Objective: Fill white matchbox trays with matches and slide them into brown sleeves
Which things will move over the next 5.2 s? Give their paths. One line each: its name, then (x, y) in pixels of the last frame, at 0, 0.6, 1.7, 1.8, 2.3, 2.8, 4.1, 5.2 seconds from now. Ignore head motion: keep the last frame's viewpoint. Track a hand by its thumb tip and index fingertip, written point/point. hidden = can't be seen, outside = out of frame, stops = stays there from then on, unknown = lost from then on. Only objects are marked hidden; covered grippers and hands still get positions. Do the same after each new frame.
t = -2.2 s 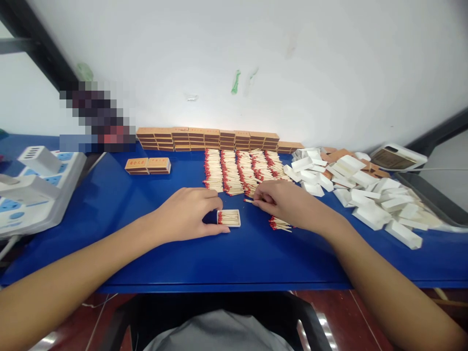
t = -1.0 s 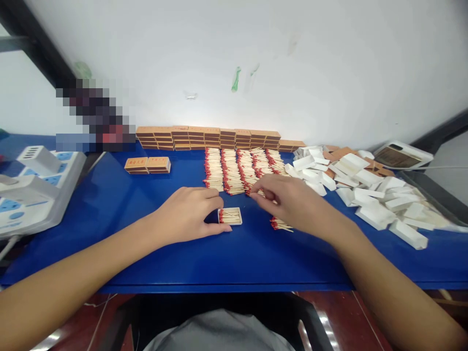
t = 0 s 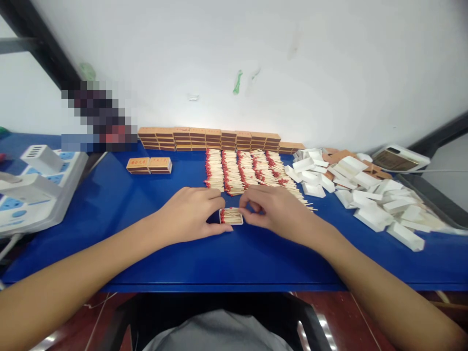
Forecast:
right hand: (245, 209)/(245, 212) (236, 214)/(235, 217) (241, 194)/(239, 196) (241, 193)/(241, 198) (238, 196)/(242, 200) (230, 214)/(235, 216) (231, 215)/(236, 218) (238, 195)/(240, 201)

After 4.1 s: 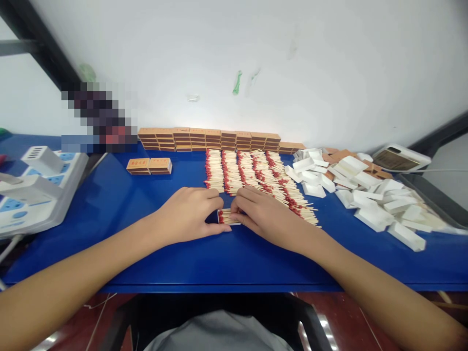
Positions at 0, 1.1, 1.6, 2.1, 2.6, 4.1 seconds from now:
right hand: (231, 215)/(236, 219) (238, 196)/(240, 201) (232, 209)/(235, 214) (230, 212)/(235, 217) (230, 215)/(230, 218) (237, 197)/(241, 201)

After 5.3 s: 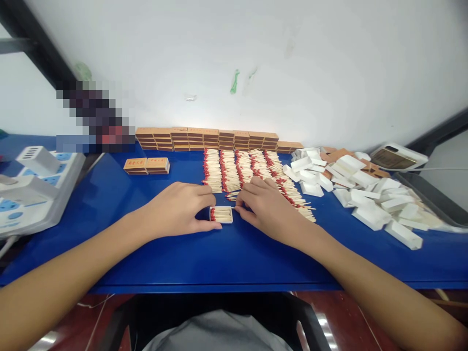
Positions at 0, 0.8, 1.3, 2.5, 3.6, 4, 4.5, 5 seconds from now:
right hand: (238, 204)/(243, 210) (237, 200)/(241, 205) (232, 207)/(232, 211) (235, 196)/(238, 202) (236, 194)/(240, 200) (232, 203)/(234, 208) (228, 207)/(231, 211) (225, 211)/(230, 212)

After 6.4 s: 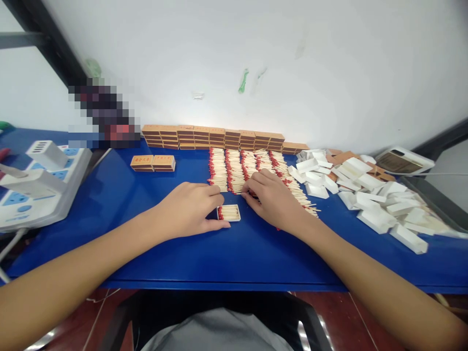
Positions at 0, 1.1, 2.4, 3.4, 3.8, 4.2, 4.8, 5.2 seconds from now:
white matchbox tray with matches: (229, 213) (228, 203) (229, 202) (230, 201) (247, 183) (248, 185) (248, 182) (249, 181)
brown matchbox sleeve: (295, 146) (295, 146) (248, 173) (219, 184) (222, 180) stops
left hand: (228, 223)/(215, 209) (227, 211)/(219, 202) (227, 194)/(222, 162) (214, 189)/(216, 174) (218, 192)/(217, 173) stops
right hand: (244, 191)/(244, 196) (314, 149)/(314, 158) (261, 159)/(264, 176) (237, 208)/(237, 197) (253, 191)/(251, 176) (254, 194)/(249, 178) (257, 190)/(248, 173) (254, 190)/(249, 172)

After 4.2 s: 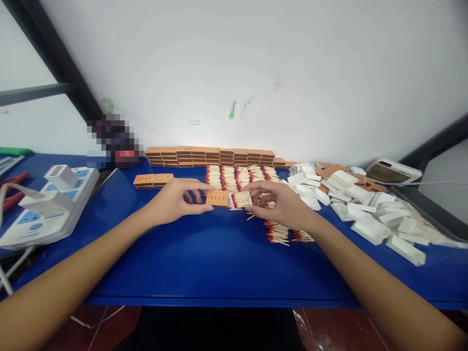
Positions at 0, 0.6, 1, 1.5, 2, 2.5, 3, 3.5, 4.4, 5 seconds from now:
white matchbox tray with matches: (241, 200) (240, 197) (240, 196) (240, 192) (240, 188) (241, 189) (241, 188) (243, 188) (244, 190) (215, 210)
brown matchbox sleeve: (217, 198) (216, 196) (218, 196) (217, 193) (216, 189) (216, 189) (216, 188) (219, 189) (223, 193) (227, 206)
left hand: (214, 209)/(215, 192) (212, 206)/(215, 190) (213, 207)/(215, 190) (212, 204)/(214, 185) (211, 198)/(213, 180) (212, 196)/(213, 179) (212, 197)/(213, 180) (215, 201)/(214, 184) (222, 207)/(227, 183) (230, 225)/(232, 193)
right hand: (246, 209)/(242, 194) (247, 205)/(240, 189) (244, 205)/(240, 188) (243, 201)/(241, 185) (243, 198)/(244, 182) (243, 197)/(245, 183) (244, 198)/(246, 182) (244, 197)/(248, 183) (249, 192)/(240, 174) (236, 213)/(223, 189)

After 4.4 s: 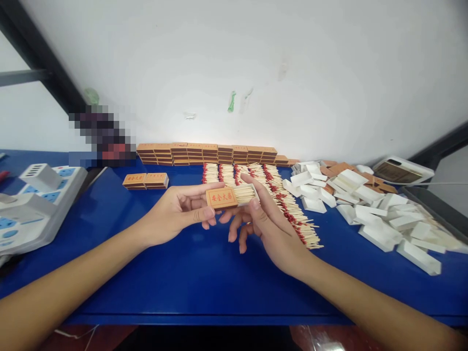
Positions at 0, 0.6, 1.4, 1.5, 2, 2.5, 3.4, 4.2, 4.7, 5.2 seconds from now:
white matchbox tray with matches: (244, 194) (211, 216) hidden hidden hidden hidden hidden hidden hidden hidden
brown matchbox sleeve: (221, 198) (224, 213) (182, 185) (182, 186) (177, 185) stops
empty white matchbox tray: (292, 189) (292, 189) (292, 189) (292, 189) (292, 189) (291, 186) (238, 218) (232, 242) (229, 237) (227, 234)
left hand: (219, 213)/(225, 184) (228, 234)/(231, 196) (179, 191)/(178, 179) (183, 193)/(182, 176) (181, 189)/(180, 178) (184, 187)/(182, 174) (229, 247)/(236, 200) (222, 246)/(229, 230) (222, 248)/(227, 230) (221, 245)/(224, 229)
right hand: (251, 197)/(240, 175) (235, 223)/(220, 191) (241, 210)/(233, 198) (245, 205)/(238, 196) (320, 172)/(320, 176) (291, 189)/(294, 194) (230, 213)/(241, 225) (259, 221)/(258, 223) (258, 221)/(262, 219) (261, 223)/(261, 223)

